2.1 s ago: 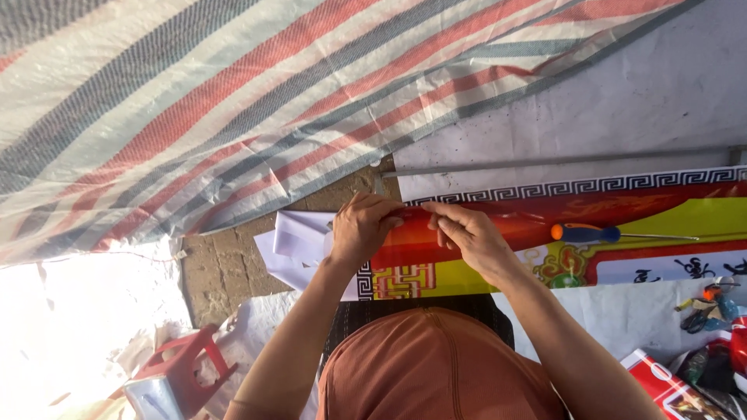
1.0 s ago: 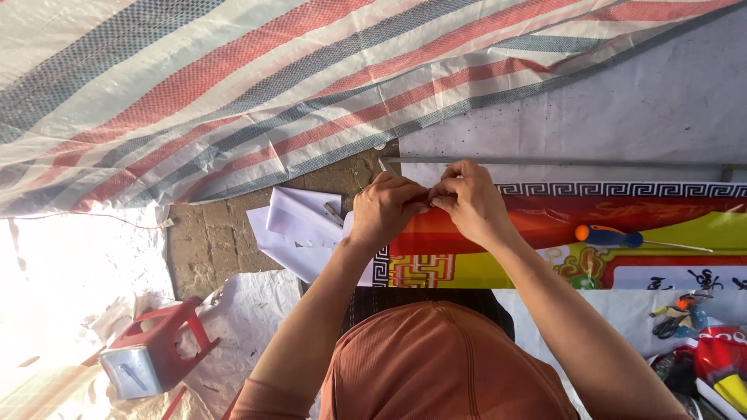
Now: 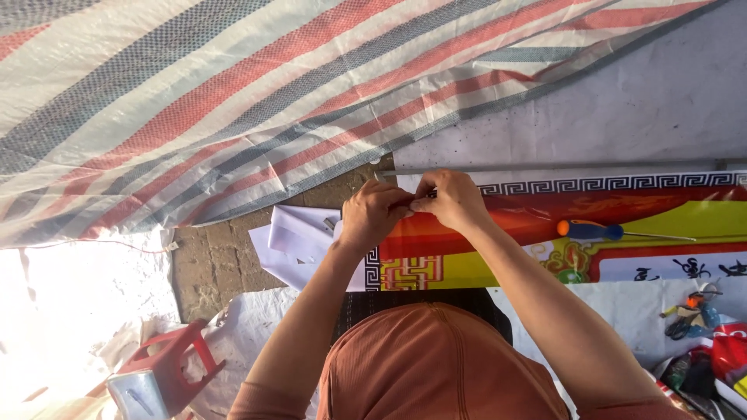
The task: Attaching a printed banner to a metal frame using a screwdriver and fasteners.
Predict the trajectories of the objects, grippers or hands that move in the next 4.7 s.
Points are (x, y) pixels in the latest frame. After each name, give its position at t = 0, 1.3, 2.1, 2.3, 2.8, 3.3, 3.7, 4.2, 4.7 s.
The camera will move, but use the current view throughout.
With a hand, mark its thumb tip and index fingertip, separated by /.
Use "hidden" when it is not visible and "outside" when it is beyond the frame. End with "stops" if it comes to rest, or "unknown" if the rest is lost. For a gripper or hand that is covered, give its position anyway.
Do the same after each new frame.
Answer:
screwdriver with blue and orange handle: (602, 232) (502, 238) (492, 238) (486, 240) (478, 250) (479, 240) (474, 242) (480, 244) (487, 253)
right hand: (412, 208)/(418, 197) (479, 236)/(546, 215) (473, 233)/(527, 218) (467, 238)/(516, 222) (460, 250)/(501, 237) (464, 253)/(497, 228) (479, 267)/(491, 238) (472, 270)/(486, 234) (469, 271)/(484, 247)

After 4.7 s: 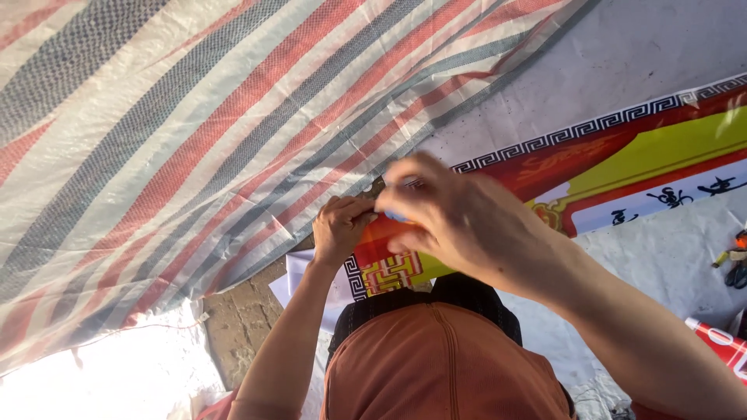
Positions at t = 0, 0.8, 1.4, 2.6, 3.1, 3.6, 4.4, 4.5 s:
screwdriver with blue and orange handle: (394, 215) (400, 192) hidden (398, 220) (399, 220) (394, 221) (400, 227) (411, 224)
left hand: (373, 212)/(376, 203) (368, 211)/(372, 203) (363, 210)/(368, 204) (367, 211)/(370, 210) (368, 214)/(368, 208) (359, 216)/(362, 211) stops
right hand: (394, 238)/(398, 212) (408, 234)/(390, 211) (401, 233)/(397, 218) (399, 247)/(397, 218) (398, 254)/(400, 215) (390, 252)/(396, 221) (399, 249)/(395, 221) (406, 244)/(388, 226)

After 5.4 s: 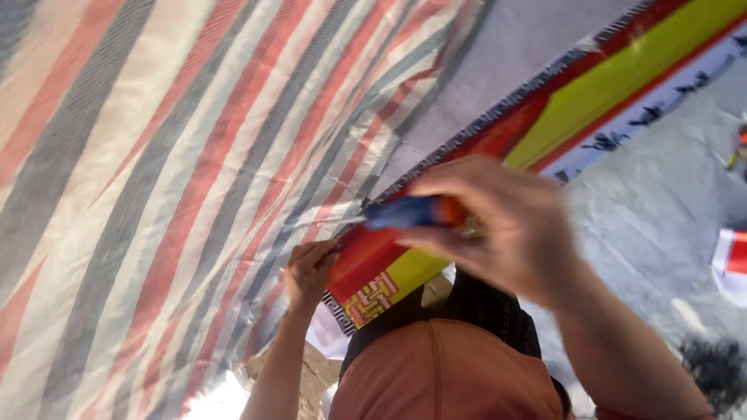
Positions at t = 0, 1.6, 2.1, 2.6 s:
screwdriver with blue and orange handle: (394, 215) outside outside (652, 147)
right hand: (406, 229)/(423, 196) outside outside (656, 133)/(653, 138)

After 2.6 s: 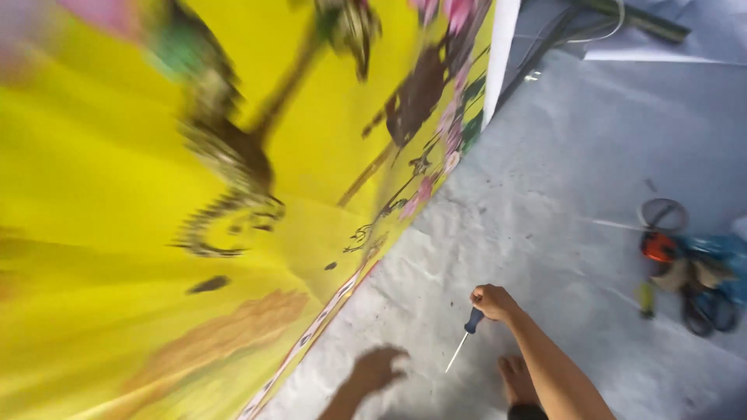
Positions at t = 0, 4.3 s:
screwdriver with blue and orange handle: (470, 325) (458, 304)
left hand: (402, 371)/(404, 353) (94, 357)/(13, 365)
right hand: (471, 301)/(471, 306) (404, 181)/(419, 164)

